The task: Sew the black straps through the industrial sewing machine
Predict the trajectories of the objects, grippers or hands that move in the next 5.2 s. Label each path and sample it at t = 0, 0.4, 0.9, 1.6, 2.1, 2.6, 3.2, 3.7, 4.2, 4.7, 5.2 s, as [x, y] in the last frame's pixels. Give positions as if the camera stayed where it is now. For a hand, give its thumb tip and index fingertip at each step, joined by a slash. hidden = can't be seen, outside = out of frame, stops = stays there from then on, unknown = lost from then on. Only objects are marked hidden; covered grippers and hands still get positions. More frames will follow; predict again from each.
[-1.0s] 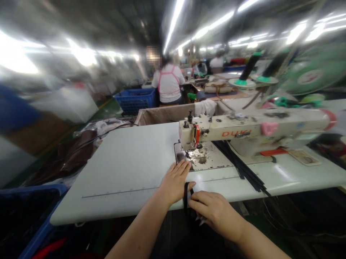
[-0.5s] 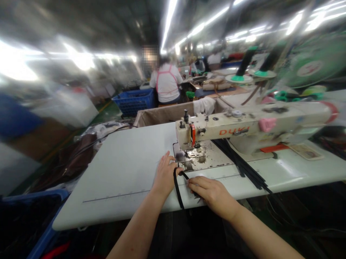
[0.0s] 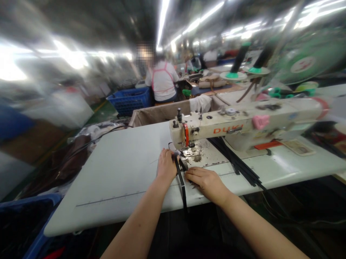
long black strap: [182, 184] [178, 182] [181, 183] [179, 181] [176, 181] [166, 179] [167, 180] [177, 180] stops
pink thread snips: hidden hidden hidden hidden hidden hidden hidden hidden [190, 164] [182, 160] [183, 159]
left hand: [176, 156]/[174, 153] [177, 150]/[175, 142] [178, 151]/[175, 139] [176, 151]/[174, 139] [169, 141]/[166, 135] [163, 143]/[167, 142] [171, 155]/[167, 146] [173, 152]/[175, 144] [173, 159]/[172, 156] [169, 154]/[171, 158] [173, 156]/[176, 161]
right hand: [190, 179]/[183, 177] [190, 171]/[182, 166] [188, 169]/[182, 163] [187, 170]/[182, 164] [187, 169]/[183, 159] [184, 166]/[182, 155] [192, 167]/[189, 163] [193, 167]/[190, 162] [195, 165]/[189, 158] [184, 162]/[183, 159] [181, 158]/[182, 157]

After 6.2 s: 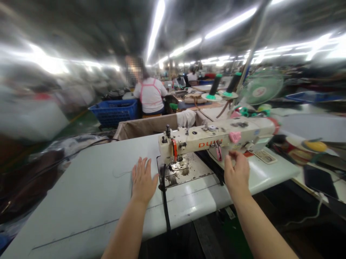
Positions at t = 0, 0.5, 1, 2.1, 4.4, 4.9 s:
long black strap: [164, 199] [164, 199] [165, 199] [154, 201] [167, 199] [167, 199]
left hand: [154, 172]/[151, 159] [154, 169]/[154, 175] [164, 176]/[162, 170] [157, 169]/[158, 176] [165, 161]/[169, 158] [164, 159]/[168, 159]
right hand: [226, 154]/[225, 151] [204, 126]/[205, 124] [216, 170]/[218, 172] [214, 179]/[215, 177] unknown

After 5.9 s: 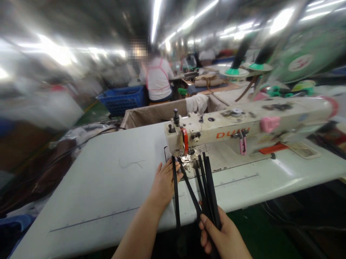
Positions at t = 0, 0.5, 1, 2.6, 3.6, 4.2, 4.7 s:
bundle of black straps: [208, 196] [211, 203] [212, 202] [202, 197] [204, 197] [209, 204] [210, 206]
right hand: [199, 210]/[200, 209] [206, 215]/[204, 218] [206, 220]/[206, 217] [195, 209]/[199, 210] [196, 207]/[198, 209] [207, 212]/[202, 218] [208, 220]/[206, 224]

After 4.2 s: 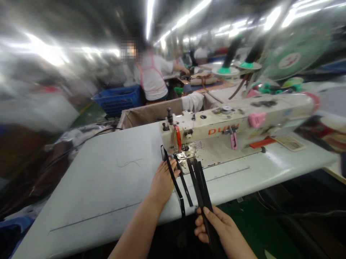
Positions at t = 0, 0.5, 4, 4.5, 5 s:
long black strap: [176, 186] [175, 184] [175, 178] [175, 186] [175, 186]
right hand: [201, 203]/[197, 210] [202, 210]/[201, 215] unknown

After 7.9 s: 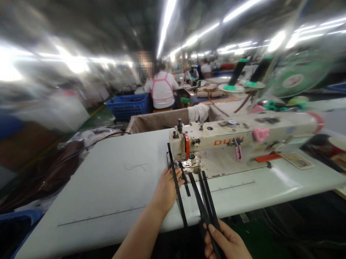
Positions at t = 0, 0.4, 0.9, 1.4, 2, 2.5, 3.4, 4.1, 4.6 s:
bundle of black straps: [208, 207] [208, 208] [206, 206] [201, 204] [199, 197] [199, 196] [201, 200] [206, 207] [204, 207]
left hand: [182, 179]/[184, 172] [181, 179]/[184, 172] [181, 178]/[183, 170] [179, 175]/[182, 169] [181, 155]/[180, 150] unknown
right hand: [207, 222]/[204, 227] [205, 220]/[204, 218] [202, 219]/[200, 217] [197, 214]/[196, 215] [191, 202]/[194, 202] [189, 199]/[195, 202] [196, 204]/[194, 206] [200, 217]/[203, 221] [202, 217]/[201, 216]

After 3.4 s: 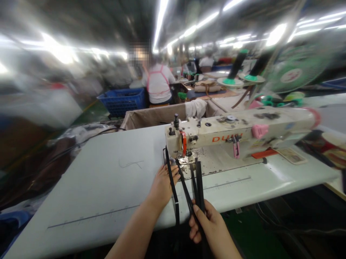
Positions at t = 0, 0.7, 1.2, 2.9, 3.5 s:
bundle of black straps: [198, 197] [202, 204] [201, 204] [195, 198] [195, 198]
right hand: [193, 202]/[191, 203] [197, 215]/[199, 218] [199, 214]/[198, 213] [188, 203]/[193, 202] [190, 203]/[193, 204]

